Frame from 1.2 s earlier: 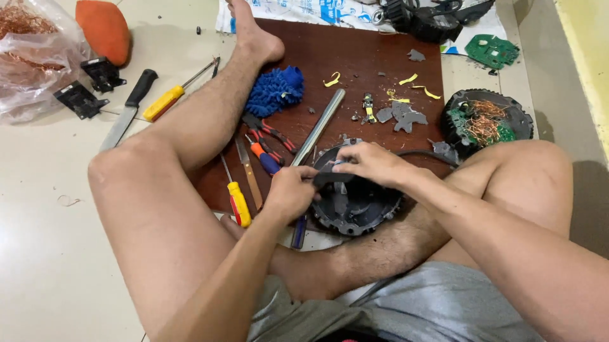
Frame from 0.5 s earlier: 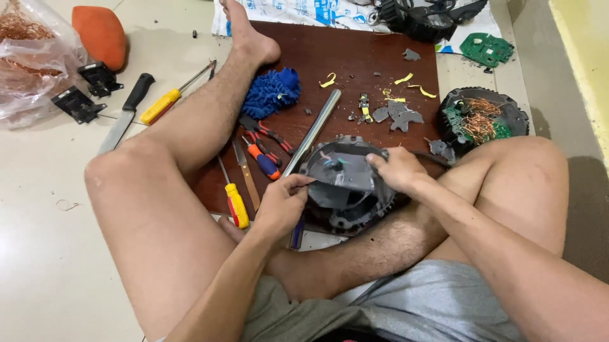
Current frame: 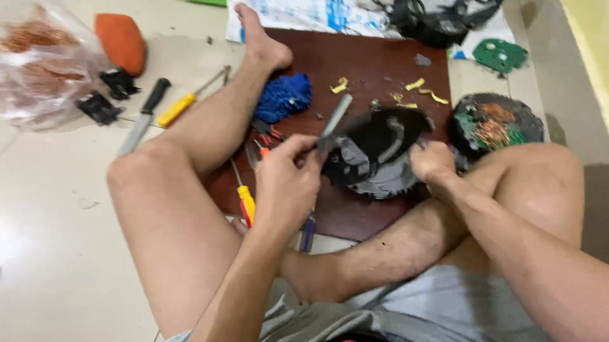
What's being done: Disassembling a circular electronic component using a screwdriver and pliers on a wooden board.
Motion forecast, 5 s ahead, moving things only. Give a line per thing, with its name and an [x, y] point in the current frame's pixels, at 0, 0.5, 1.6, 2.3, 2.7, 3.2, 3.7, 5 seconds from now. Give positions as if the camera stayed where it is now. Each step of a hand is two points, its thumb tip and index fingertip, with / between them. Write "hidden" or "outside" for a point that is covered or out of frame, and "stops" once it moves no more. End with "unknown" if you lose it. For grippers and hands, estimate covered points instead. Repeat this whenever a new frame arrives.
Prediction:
thin black plastic disc with cutouts: [374, 144] [354, 170] [362, 167] [367, 172] [340, 140] [366, 174] [378, 153] [370, 197]
round gray finned housing with short wires: [381, 163] [400, 126] stops
left hand: [321, 156]/[325, 146] [317, 164]/[318, 166] [359, 152]/[342, 156] [332, 175]/[337, 173] [334, 165]/[336, 175] [347, 188]/[344, 193] [338, 169]/[345, 180] [348, 178]/[331, 181]
right hand: [414, 146]/[420, 153] [386, 146]/[367, 161] [398, 147]/[391, 150] [400, 153]/[394, 154] [426, 143]/[411, 154] [391, 155]/[383, 168] [407, 145]/[391, 156] [393, 167]/[392, 175]

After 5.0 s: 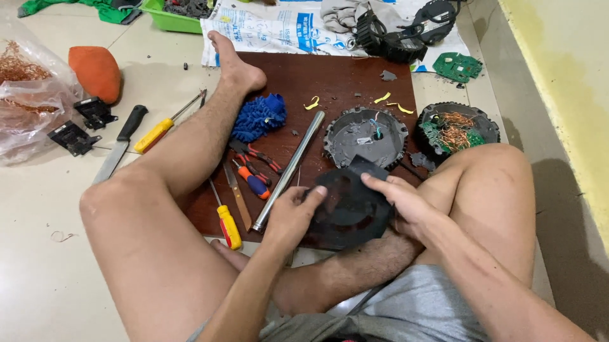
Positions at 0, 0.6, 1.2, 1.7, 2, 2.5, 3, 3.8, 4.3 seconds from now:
thin black plastic disc with cutouts: [348, 207] [351, 217] [349, 176] [346, 176] [343, 176] [342, 178] [332, 176] [396, 117] [437, 73]
left hand: [325, 190]/[312, 194] [317, 189]/[313, 210] [322, 334]/outside [336, 330]/[340, 336] [321, 312]/[321, 312] [333, 217]/[328, 210] [295, 187]/[289, 186] [289, 213]/[289, 218] [293, 217]/[298, 222]
right hand: [368, 178]/[370, 185] [380, 160]/[362, 178] [380, 171]/[369, 177] [381, 170]/[368, 175] [376, 167]/[367, 174] [373, 169]/[362, 175] [371, 166]/[367, 184] [428, 116]/[433, 122] [466, 87]/[445, 101]

